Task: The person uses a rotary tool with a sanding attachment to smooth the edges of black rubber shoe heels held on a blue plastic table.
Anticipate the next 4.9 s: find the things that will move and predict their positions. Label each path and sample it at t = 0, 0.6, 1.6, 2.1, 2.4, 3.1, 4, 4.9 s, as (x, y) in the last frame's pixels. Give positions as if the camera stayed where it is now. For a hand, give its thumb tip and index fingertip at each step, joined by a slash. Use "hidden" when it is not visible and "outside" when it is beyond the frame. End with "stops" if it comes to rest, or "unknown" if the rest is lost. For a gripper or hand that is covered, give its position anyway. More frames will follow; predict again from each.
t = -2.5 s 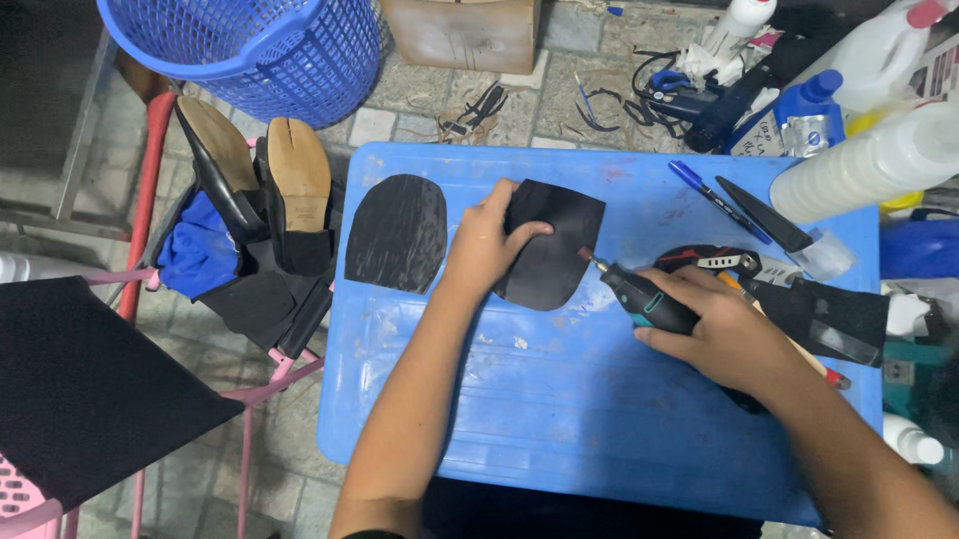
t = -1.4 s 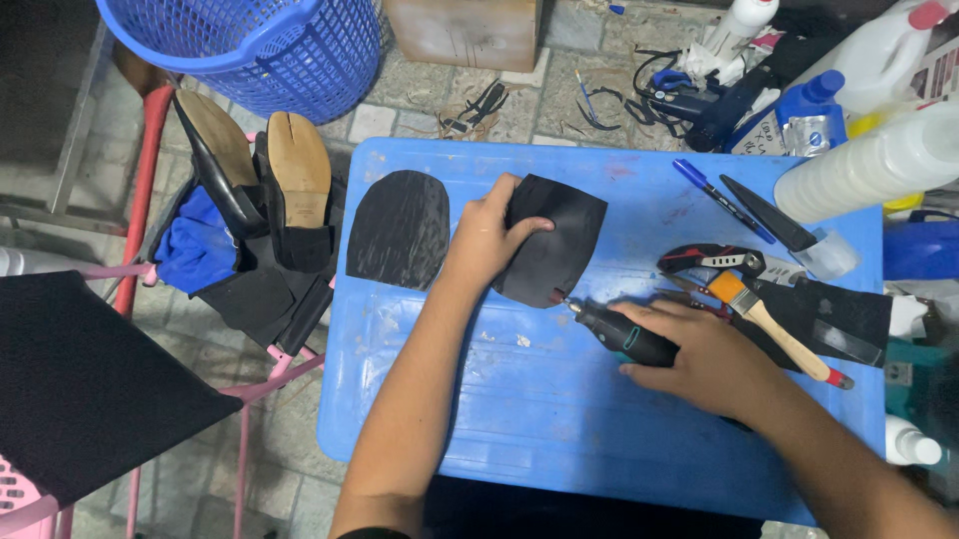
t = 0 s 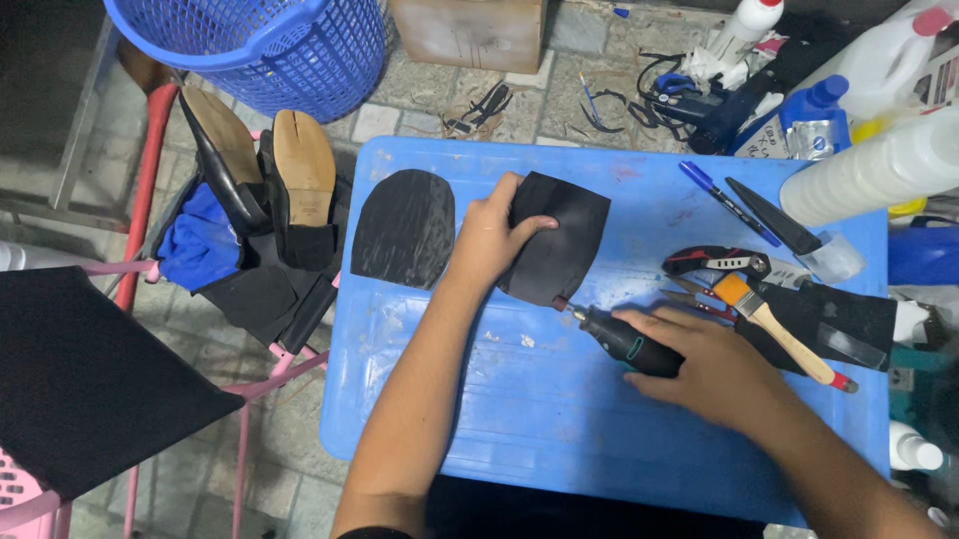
black rubber sole piece: (556, 238) (547, 231) (562, 239) (560, 242) (547, 267) stops
black and teal rotary tool: (638, 347) (657, 330) (667, 327) (667, 338) (671, 324) (644, 345) (633, 355) (640, 353)
left hand: (557, 223)/(528, 189) (544, 205)/(517, 181) (560, 212)/(529, 189) (558, 223)/(537, 193) (551, 249)/(536, 214) stops
right hand: (626, 381)/(612, 305) (640, 368)/(629, 293) (649, 363)/(642, 288) (652, 378)/(639, 302) (661, 364)/(646, 292) (639, 380)/(618, 306) (627, 394)/(611, 315) (629, 391)/(621, 314)

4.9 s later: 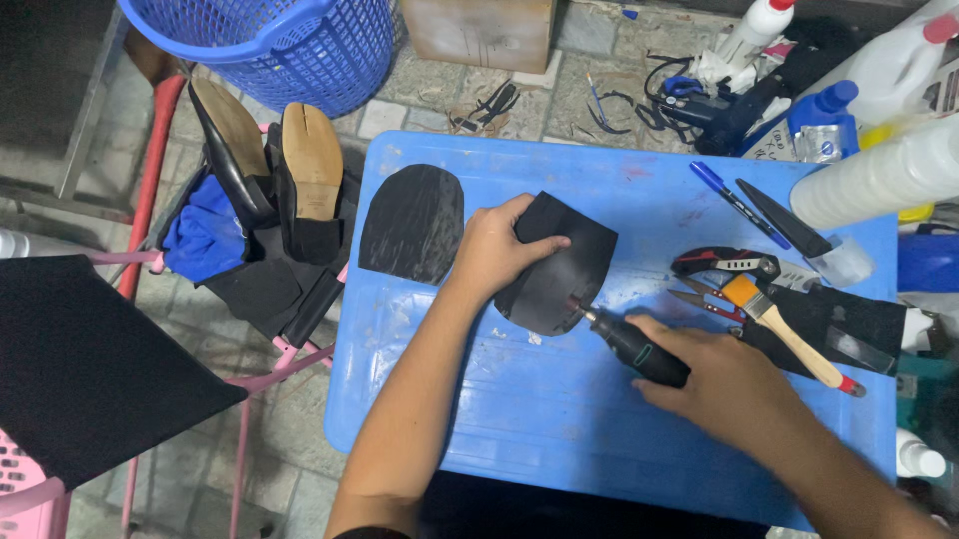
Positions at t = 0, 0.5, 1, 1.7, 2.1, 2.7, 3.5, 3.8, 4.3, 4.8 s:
black rubber sole piece: (556, 264) (555, 266) (555, 263) (553, 265) (537, 283) stops
black and teal rotary tool: (646, 353) (628, 372) (629, 373) (643, 368) (679, 319) (661, 324) (652, 337) (657, 328) (634, 354) (650, 337)
left hand: (565, 244)/(545, 213) (564, 244)/(546, 213) (565, 244)/(547, 211) (560, 242)/(543, 216) (545, 255)/(537, 228) (554, 263)/(533, 221) (553, 257)/(532, 220) stops
right hand: (634, 392)/(627, 315) (621, 408)/(611, 328) (622, 407)/(612, 329) (630, 406)/(617, 324) (666, 360)/(663, 286) (642, 360)/(638, 286) (635, 374)/(635, 296) (638, 365)/(645, 288) (625, 393)/(614, 316) (639, 376)/(639, 298)

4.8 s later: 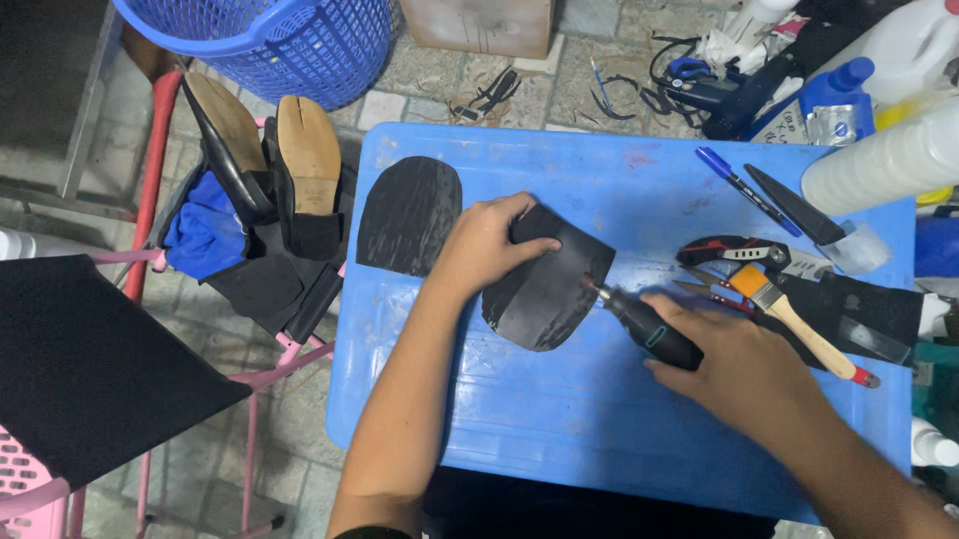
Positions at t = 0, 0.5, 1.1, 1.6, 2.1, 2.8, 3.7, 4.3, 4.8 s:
black rubber sole piece: (547, 280) (547, 281) (528, 278) (521, 294) (520, 293) (522, 294) (524, 291) (537, 266) (545, 291)
black and teal rotary tool: (656, 332) (642, 351) (670, 335) (672, 316) (661, 316) (662, 319) (656, 344) (667, 309) (684, 303)
left hand: (558, 248)/(536, 217) (556, 247)/(534, 217) (530, 248)/(530, 229) (529, 262)/(526, 231) (529, 261)/(526, 236) (530, 262)/(525, 236) (534, 258)/(529, 238) (537, 234)/(520, 201) (547, 244)/(542, 224)
right hand: (646, 372)/(645, 292) (632, 390)/(625, 306) (654, 378)/(647, 297) (657, 357)/(645, 279) (644, 351)/(640, 280) (647, 356)/(642, 281) (642, 384)/(632, 309) (652, 346)/(647, 276) (669, 339)/(668, 266)

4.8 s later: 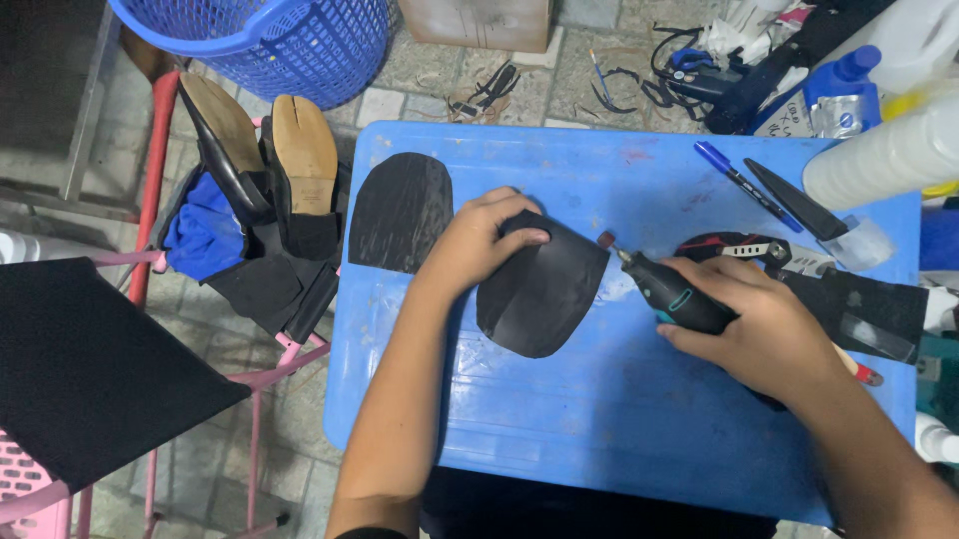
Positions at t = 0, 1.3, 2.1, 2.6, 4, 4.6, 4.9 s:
black and teal rotary tool: (680, 298) (673, 302) (670, 304) (672, 300) (659, 308) (659, 304) (634, 342)
left hand: (542, 239)/(537, 219) (543, 243)/(535, 223) (539, 227)/(539, 215) (547, 233)/(534, 206) (547, 225)/(540, 204) stops
right hand: (666, 335)/(664, 261) (661, 341)/(652, 268) (658, 343)/(652, 268) (646, 338)/(654, 252) (642, 345)/(633, 266) (640, 341)/(636, 262) (626, 384)/(609, 304)

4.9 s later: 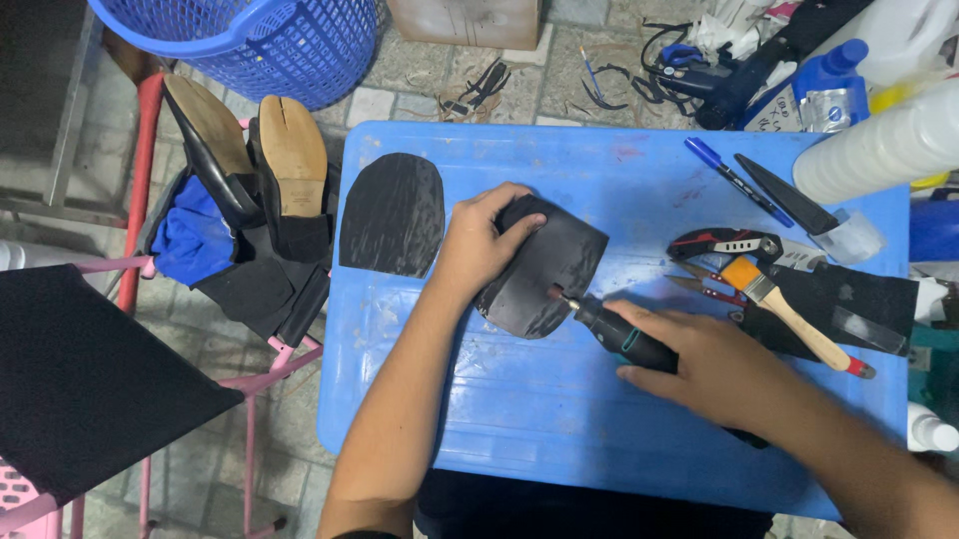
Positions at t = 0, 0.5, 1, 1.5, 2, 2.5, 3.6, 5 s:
black rubber sole piece: (541, 268) (544, 262) (547, 256) (548, 257) (570, 242) (550, 196) (576, 210) (577, 209)
black and teal rotary tool: (629, 338) (631, 340) (631, 336) (635, 341) (692, 296) (676, 302) (659, 308) (645, 325)
left hand: (541, 219)/(531, 197) (540, 214)/(526, 193) (536, 205)/(521, 189) (538, 204)/(523, 186) (547, 224)/(537, 192) (533, 213)/(531, 177) (547, 219)/(550, 188) (548, 217)/(551, 186)
right hand: (622, 380)/(604, 300) (619, 379)/(602, 299) (618, 378)/(599, 294) (632, 381)/(608, 302) (676, 345)/(683, 279) (660, 347)/(658, 274) (646, 348)/(641, 284) (631, 364)/(628, 299)

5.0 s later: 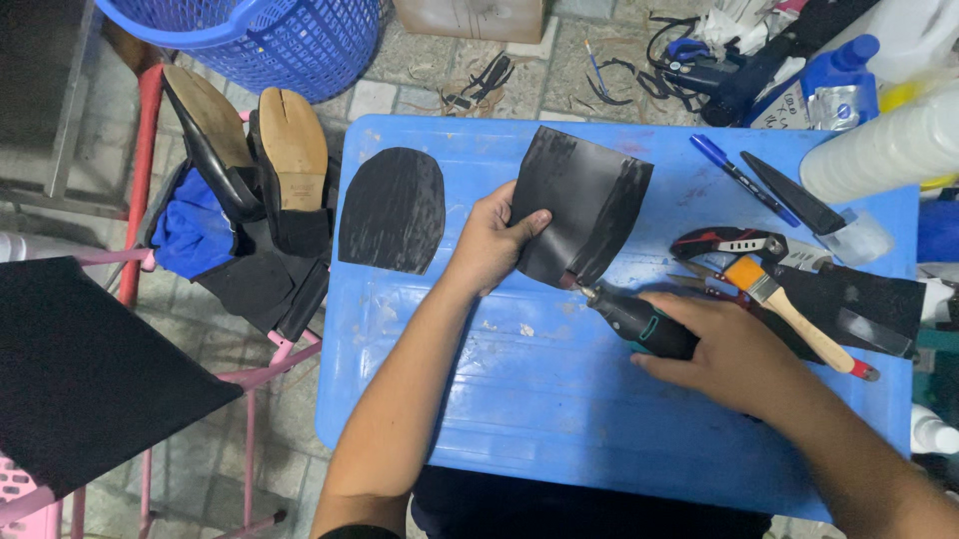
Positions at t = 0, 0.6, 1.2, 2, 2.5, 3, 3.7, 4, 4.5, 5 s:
black rubber sole piece: (580, 208) (578, 206) (579, 209) (577, 221) (578, 214) (577, 210) (554, 240) (551, 252) (546, 264) (546, 267)
black and teal rotary tool: (647, 326) (664, 319) (650, 341) (686, 287) (656, 313) (664, 300) (710, 292) (697, 291) (686, 290) (680, 287)
left hand: (551, 215)/(554, 184) (551, 214)/(553, 179) (551, 218)/(553, 185) (548, 226)/(555, 200) (547, 222)/(553, 194) (548, 219)/(553, 192) (529, 249)/(545, 201) (540, 231)/(553, 221) (541, 255)/(558, 209) (544, 233)/(553, 230)
right hand: (633, 366)/(630, 300) (647, 359)/(644, 287) (640, 384)/(631, 310) (671, 326)/(687, 255) (640, 358)/(645, 287) (645, 338)/(657, 264) (689, 337)/(701, 263) (679, 336)/(687, 262) (668, 330)/(680, 256) (665, 327)/(675, 256)

